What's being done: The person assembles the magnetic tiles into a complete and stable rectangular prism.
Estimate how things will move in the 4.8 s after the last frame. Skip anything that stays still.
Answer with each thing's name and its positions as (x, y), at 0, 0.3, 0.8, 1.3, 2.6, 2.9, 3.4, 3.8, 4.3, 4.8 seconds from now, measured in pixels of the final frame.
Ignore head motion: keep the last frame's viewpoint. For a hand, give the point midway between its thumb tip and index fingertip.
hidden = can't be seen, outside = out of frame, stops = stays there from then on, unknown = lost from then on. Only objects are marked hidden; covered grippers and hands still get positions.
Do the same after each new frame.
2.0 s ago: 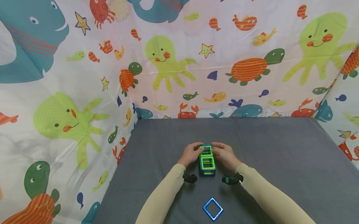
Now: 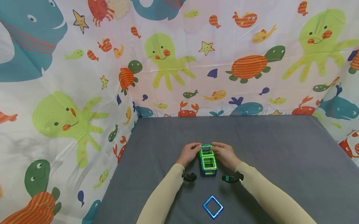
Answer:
blue square magnetic tile: (213, 207) (213, 207) (213, 207) (213, 207) (213, 207) (213, 207) (213, 207) (213, 206) (219, 200) (227, 189)
right hand: (212, 144) (212, 144) (212, 144) (213, 145) (223, 167) (218, 178) (212, 193) (208, 201) (214, 198) (226, 189)

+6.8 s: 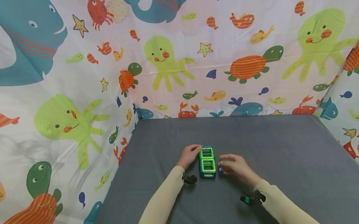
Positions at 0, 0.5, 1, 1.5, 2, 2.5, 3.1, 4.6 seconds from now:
right hand: (220, 159) (216, 159) (215, 159) (216, 160) (216, 160) (216, 161) (219, 158) (213, 148)

